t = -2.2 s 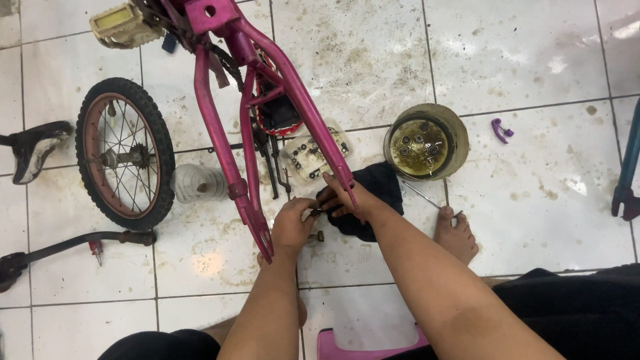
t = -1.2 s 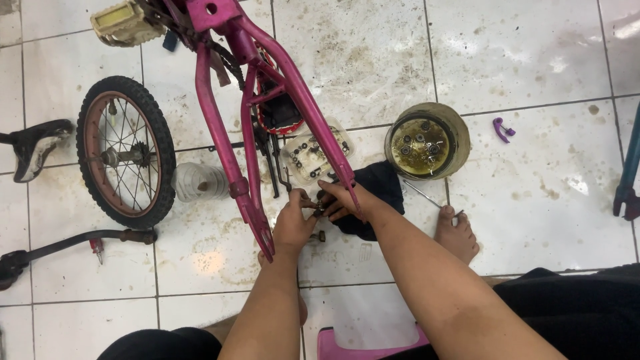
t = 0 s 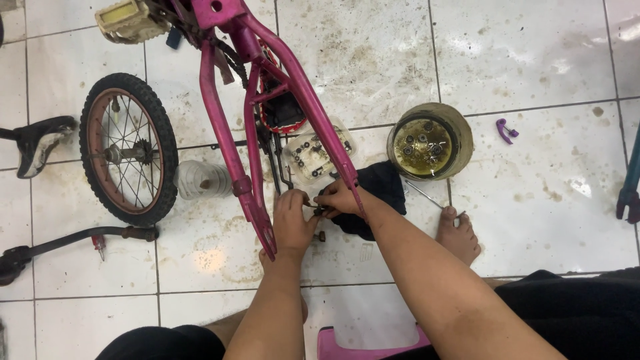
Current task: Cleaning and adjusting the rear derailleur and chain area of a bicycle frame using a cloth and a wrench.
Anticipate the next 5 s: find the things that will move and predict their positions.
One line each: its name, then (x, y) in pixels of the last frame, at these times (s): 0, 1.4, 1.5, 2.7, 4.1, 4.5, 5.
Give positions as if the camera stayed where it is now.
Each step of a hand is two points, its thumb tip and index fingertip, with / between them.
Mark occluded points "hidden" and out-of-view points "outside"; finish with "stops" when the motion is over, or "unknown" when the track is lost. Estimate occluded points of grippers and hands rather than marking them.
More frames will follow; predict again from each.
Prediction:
metal brake caliper: (313, 212) (296, 209) (298, 209) (301, 206) (308, 213) stops
left hand: (317, 215)/(306, 202) (308, 203)/(321, 210) (309, 206)/(319, 211) (310, 207)/(317, 209) (304, 193)/(297, 193) (311, 196)/(304, 199) (307, 194)/(302, 197)

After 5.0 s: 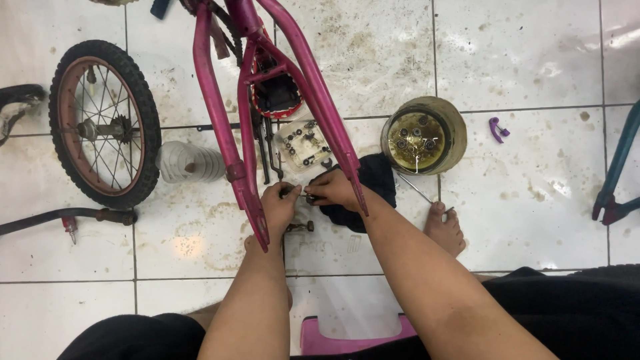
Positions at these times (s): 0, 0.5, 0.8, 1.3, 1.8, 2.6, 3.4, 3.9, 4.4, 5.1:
metal brake caliper: (297, 202) (300, 203) (307, 209) (320, 202) (339, 206) outside (475, 227) (479, 215) (452, 205) (447, 181)
small silver wrench: hidden hidden (401, 190) (389, 200) (385, 199) (610, 67) (570, 172) (567, 159) (541, 158) (519, 153)
left hand: (298, 185)/(292, 188) (301, 185)/(294, 189) (310, 188)/(306, 194) (321, 188)/(314, 193) (343, 201)/(332, 197) outside (487, 244)/(486, 212) (473, 230)/(476, 205) (459, 218)/(460, 201) (445, 199)/(439, 178)
right hand: (305, 190)/(310, 188) (328, 174)/(335, 181) (397, 192)/(401, 188) (383, 206)/(394, 196) (384, 210)/(387, 206) (631, 92)/(620, 62) (612, 196)/(579, 154) (605, 184)/(572, 145) (586, 190)/(551, 151) (558, 191)/(521, 150)

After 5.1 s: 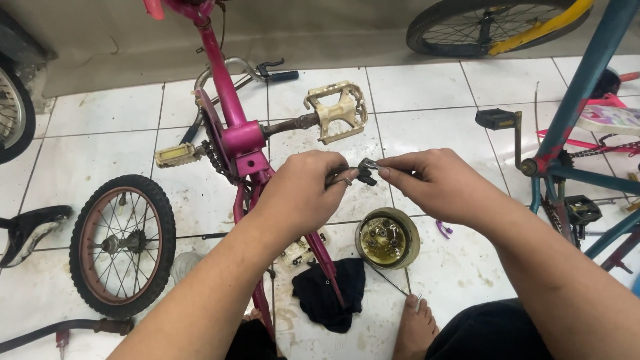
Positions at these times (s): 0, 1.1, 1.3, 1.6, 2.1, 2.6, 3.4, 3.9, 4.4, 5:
metal brake caliper: (347, 173) (341, 171) (347, 175) (344, 179) (350, 204) (343, 198) (344, 179) (320, 171) (341, 195) (341, 176)
small silver wrench: (376, 165) (366, 176) (374, 168) (387, 174) (386, 196) (371, 191) (369, 177) (380, 171) (372, 190) (377, 166)
left hand: (345, 176)/(346, 176) (342, 189)/(341, 186) (345, 183)/(343, 178) (343, 185)/(344, 182) (352, 210)/(357, 205) (343, 203)/(347, 198) (345, 187)/(349, 184) (322, 177)/(323, 170) (341, 202)/(343, 197) (345, 179)/(345, 177)
right hand: (387, 174)/(382, 169) (366, 196)/(370, 178) (384, 174)/(376, 167) (395, 178)/(387, 172) (398, 199)/(383, 194) (384, 197)/(373, 192) (373, 192)/(372, 175) (396, 180)/(384, 168) (382, 194)/(366, 185) (388, 175)/(384, 174)

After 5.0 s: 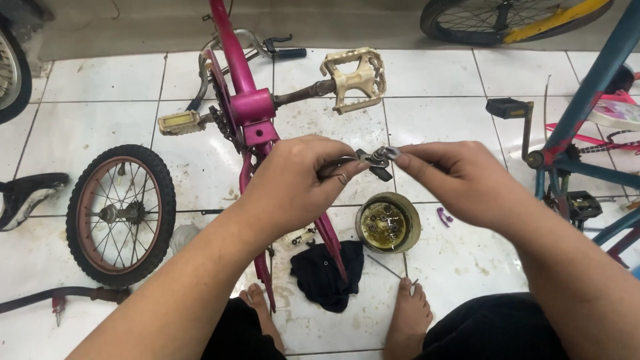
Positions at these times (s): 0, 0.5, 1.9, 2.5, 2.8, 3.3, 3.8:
metal brake caliper: (355, 163) (287, 157) (320, 281) (321, 260) (304, 238) (290, 221) (295, 218)
small silver wrench: (395, 154) (392, 236) hidden hidden (340, 256) stops
left hand: (359, 166)/(359, 163) (291, 137)/(300, 140) (327, 277)/(326, 280) (320, 274)/(303, 230) (299, 253)/(275, 232) (295, 240)/(286, 233) (282, 223)/(276, 222)
right hand: (402, 165)/(396, 163) (404, 241)/(399, 238) (308, 244)/(305, 266) (302, 241)/(301, 246) (304, 225)/(302, 229) (305, 206)/(298, 209) (316, 209)/(308, 211)

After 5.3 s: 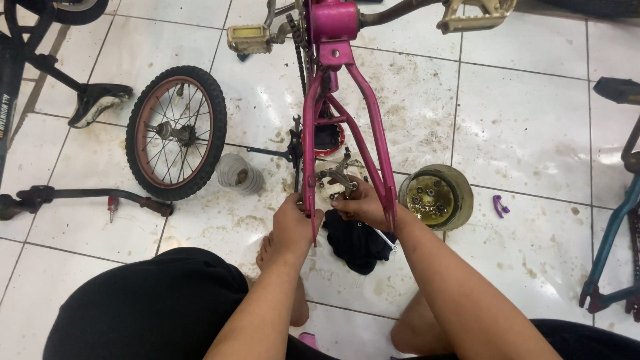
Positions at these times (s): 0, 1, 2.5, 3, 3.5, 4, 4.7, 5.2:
metal brake caliper: (335, 181) (332, 178) (336, 181) (339, 184) (345, 189) stops
left hand: (316, 214)/(307, 202) (321, 216)/(315, 210) (308, 195)/(320, 204) (342, 206)/(318, 192) (338, 213)/(325, 192) (347, 218)/(325, 195) (345, 205)/(324, 198) (328, 193)/(331, 207)
right hand: (334, 204)/(337, 182) (333, 196)/(336, 184) (344, 180)/(353, 187) (361, 183)/(363, 190) (370, 185)/(367, 188) (373, 188)/(367, 191) (366, 197)/(366, 201) (354, 200)/(359, 193)

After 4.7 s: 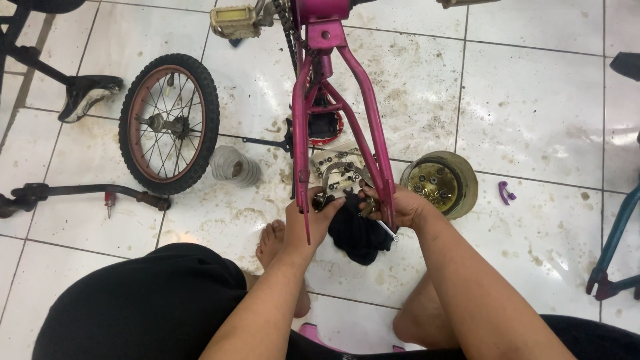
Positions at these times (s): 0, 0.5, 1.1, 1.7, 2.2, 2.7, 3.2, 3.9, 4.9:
metal brake caliper: (342, 176) (344, 180) (329, 165) (326, 162) (326, 160) (326, 155) (320, 162) (305, 160) (333, 161)
left hand: (343, 198)/(321, 190) (325, 186)/(329, 200) (305, 188)/(301, 180) (304, 183)/(296, 175) (301, 169)/(298, 168) (300, 163)/(297, 163) (285, 162)/(290, 166) (268, 158)/(271, 161) (305, 166)/(302, 162)
right hand: (366, 188)/(366, 191) (353, 191)/(358, 184) (335, 162)/(347, 172) (331, 156)/(332, 161) (329, 161)/(332, 161) (328, 153)/(330, 163) (332, 151)/(331, 164) (348, 154)/(350, 160) (346, 153)/(332, 159)

